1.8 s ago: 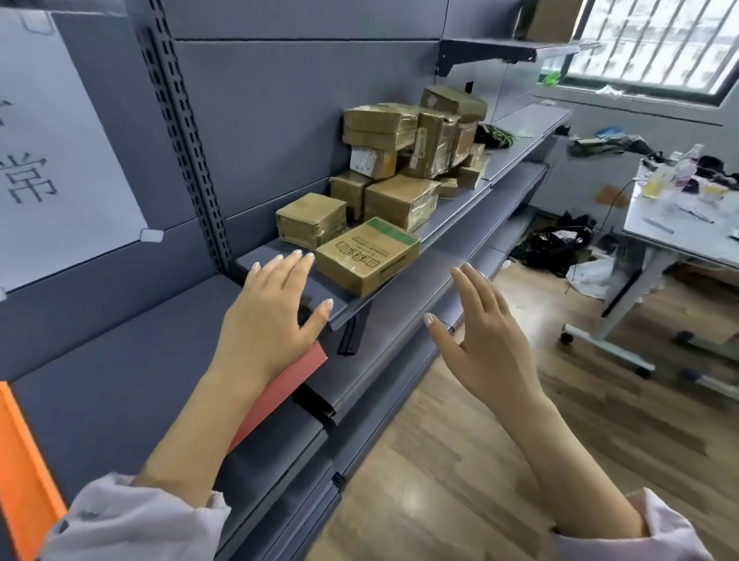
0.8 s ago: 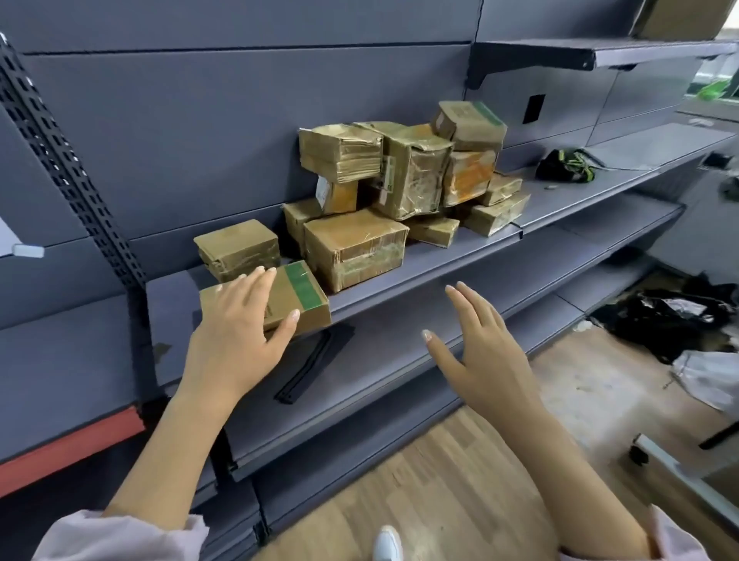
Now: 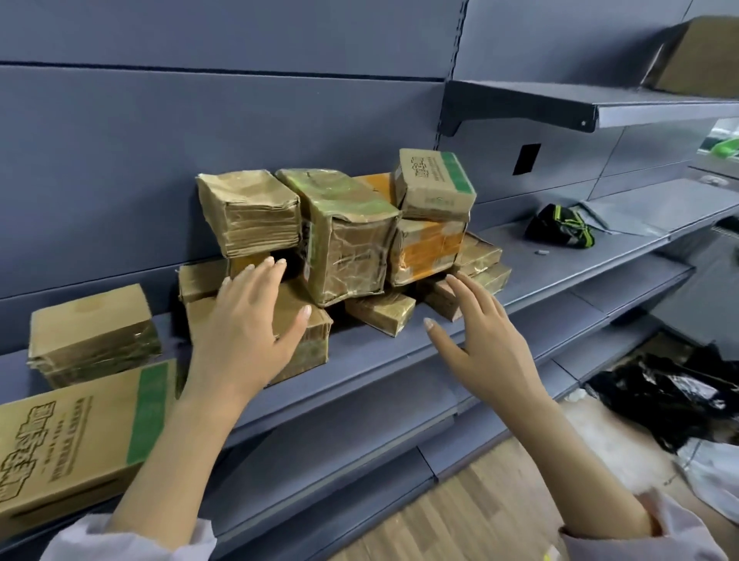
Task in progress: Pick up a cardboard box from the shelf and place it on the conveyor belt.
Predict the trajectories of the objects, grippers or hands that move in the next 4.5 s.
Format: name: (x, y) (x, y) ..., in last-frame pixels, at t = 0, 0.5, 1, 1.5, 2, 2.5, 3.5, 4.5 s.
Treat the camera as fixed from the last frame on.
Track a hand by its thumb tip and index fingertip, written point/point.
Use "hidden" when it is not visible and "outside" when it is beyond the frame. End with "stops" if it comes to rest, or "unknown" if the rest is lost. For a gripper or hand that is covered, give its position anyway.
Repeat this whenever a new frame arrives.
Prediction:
flat cardboard box with green stripe and sticker: (435, 184) (435, 184) (435, 184) (435, 184) (435, 183) (442, 175) (483, 186) (467, 223)
left hand: (306, 302)/(281, 260) (387, 257)/(358, 217) (457, 242)/(409, 216) (459, 197)/(429, 167) (440, 186)/(409, 166) (447, 193)/(426, 173) (477, 162)/(442, 122) (470, 223)/(429, 196)
right hand: (427, 317)/(449, 269) (481, 249)/(492, 214) (498, 223)/(494, 191) (483, 193)/(476, 170) (465, 189)/(460, 175) (472, 190)/(471, 172) (548, 186)/(542, 160) (533, 206)/(518, 181)

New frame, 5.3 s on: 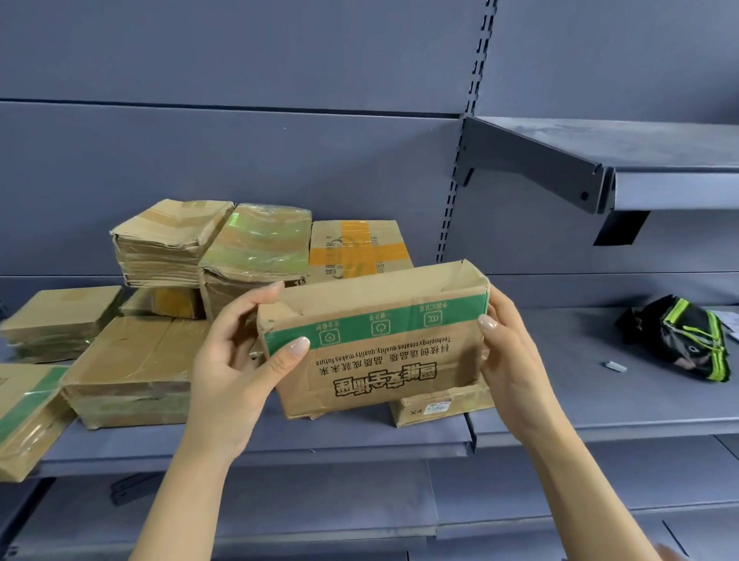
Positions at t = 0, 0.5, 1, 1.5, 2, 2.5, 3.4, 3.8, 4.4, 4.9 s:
flat cardboard box with green stripe and sticker: (375, 339) (374, 322) (400, 323) (385, 354) (369, 358) (378, 347) (364, 335) (372, 314) (401, 338) (323, 409)
left hand: (307, 352)/(282, 291) (314, 362)/(280, 300) (317, 343)/(311, 277) (292, 334)/(294, 303) (268, 356)/(268, 317) (309, 363)/(284, 286) (313, 370)/(262, 299) (320, 348)/(249, 275) (348, 383)/(277, 305) (284, 442)/(204, 403)
right hand: (477, 323)/(458, 284) (459, 304)/(443, 278) (492, 330)/(479, 273) (475, 325)/(441, 301) (465, 386)/(431, 319) (446, 395)/(459, 294) (439, 345)/(462, 300) (451, 340)/(480, 280) (482, 363)/(505, 303) (392, 405)/(407, 357)

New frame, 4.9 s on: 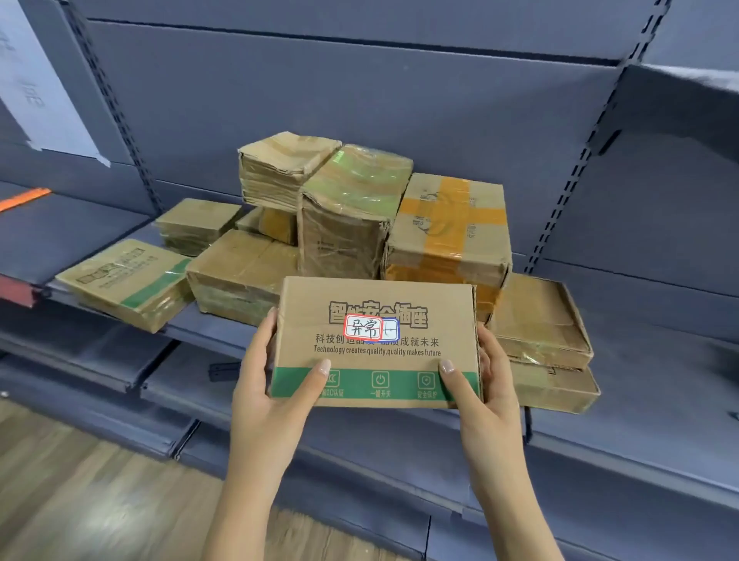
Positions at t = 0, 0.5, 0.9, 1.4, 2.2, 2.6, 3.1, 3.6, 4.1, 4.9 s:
flat cardboard box with green stripe and sticker: (376, 342) (146, 346) outside outside outside outside outside outside outside outside
left hand: (335, 359)/(277, 306) (141, 390)/(79, 339) outside outside outside outside outside outside outside outside/(2, 183)
right hand: (445, 362)/(473, 321) (261, 343)/(298, 295) (23, 350)/(83, 298) outside outside outside outside outside outside (35, 205)/(33, 187)

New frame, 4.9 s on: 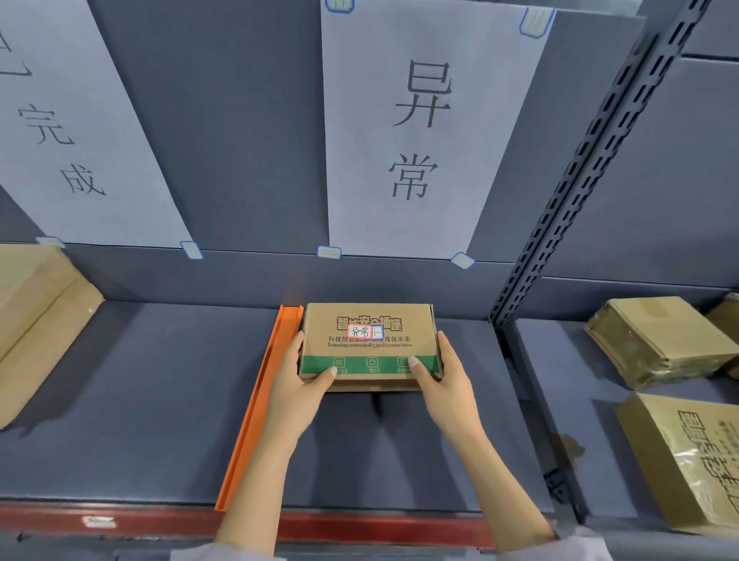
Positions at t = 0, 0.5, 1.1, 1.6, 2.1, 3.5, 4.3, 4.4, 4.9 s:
flat cardboard box with green stripe and sticker: (369, 345) (361, 338) (354, 320) stops
left hand: (332, 368)/(310, 328) (326, 353)/(314, 318) (344, 361)/(316, 325) (338, 395)/(320, 345) (330, 383)/(313, 330) (454, 411)/(439, 341) outside outside outside
right hand: (414, 361)/(422, 335) (400, 349)/(411, 324) (401, 371)/(422, 327) (398, 387)/(410, 342) (388, 382)/(401, 337) (574, 444)/(619, 392) outside outside outside

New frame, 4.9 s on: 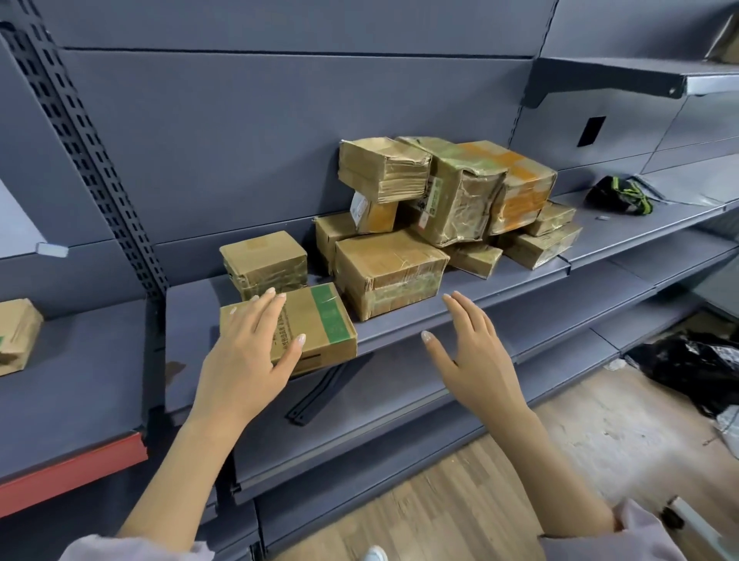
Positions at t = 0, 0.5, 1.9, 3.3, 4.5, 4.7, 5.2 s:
worn corrugated cardboard box with shipping label: (385, 169) (385, 169) (385, 169) (379, 163) (379, 192) (365, 194) (381, 211)
left hand: (302, 334)/(281, 296) (348, 235)/(330, 212) (411, 169)/(377, 160) (384, 163)/(369, 153) (365, 173)/(354, 156) (344, 180)/(334, 169) (349, 184)/(360, 187)
right hand: (425, 332)/(445, 292) (427, 235)/(442, 205) (430, 175)/(441, 154) (424, 160)/(425, 139) (444, 158)/(432, 148) (435, 151)/(423, 139) (441, 237)/(430, 177)

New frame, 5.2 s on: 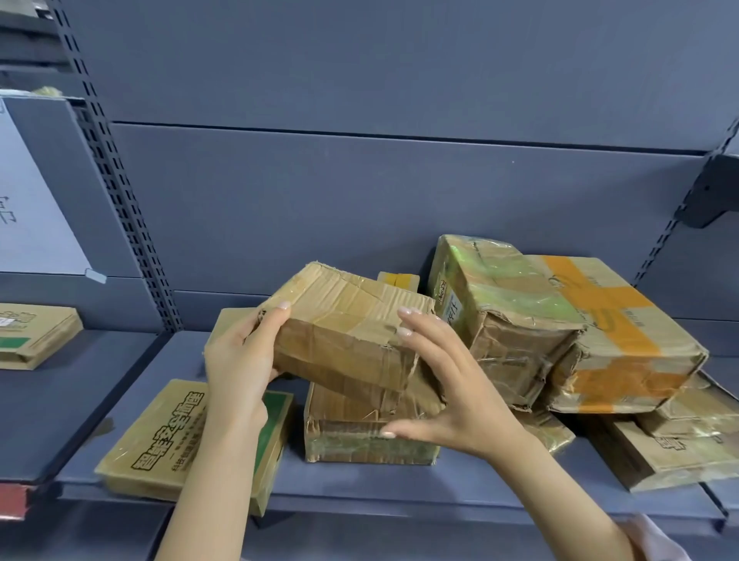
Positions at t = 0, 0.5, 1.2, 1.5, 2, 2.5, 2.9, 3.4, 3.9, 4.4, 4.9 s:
worn corrugated cardboard box with shipping label: (350, 335) (351, 336) (358, 352) (358, 362) (368, 377) (381, 340) (379, 332) (369, 340) (389, 333) (410, 299) (432, 290)
left hand: (284, 300)/(287, 310) (309, 303)/(287, 279) (308, 376)/(312, 288) (306, 360)/(305, 293) (349, 367)/(349, 297) (314, 341)/(279, 256) (357, 358)/(320, 282) (327, 354)/(309, 306) (353, 349)/(329, 305) (371, 393)/(333, 322) (390, 421)/(344, 323)
right hand: (379, 422)/(394, 321) (396, 397)/(417, 308) (430, 379)/(424, 300) (434, 363)/(431, 292) (380, 382)/(362, 312) (417, 336)/(416, 279) (424, 320)/(426, 285) (444, 369)/(444, 317) (430, 399)/(441, 352) (472, 381)/(474, 329) (514, 413)/(510, 331)

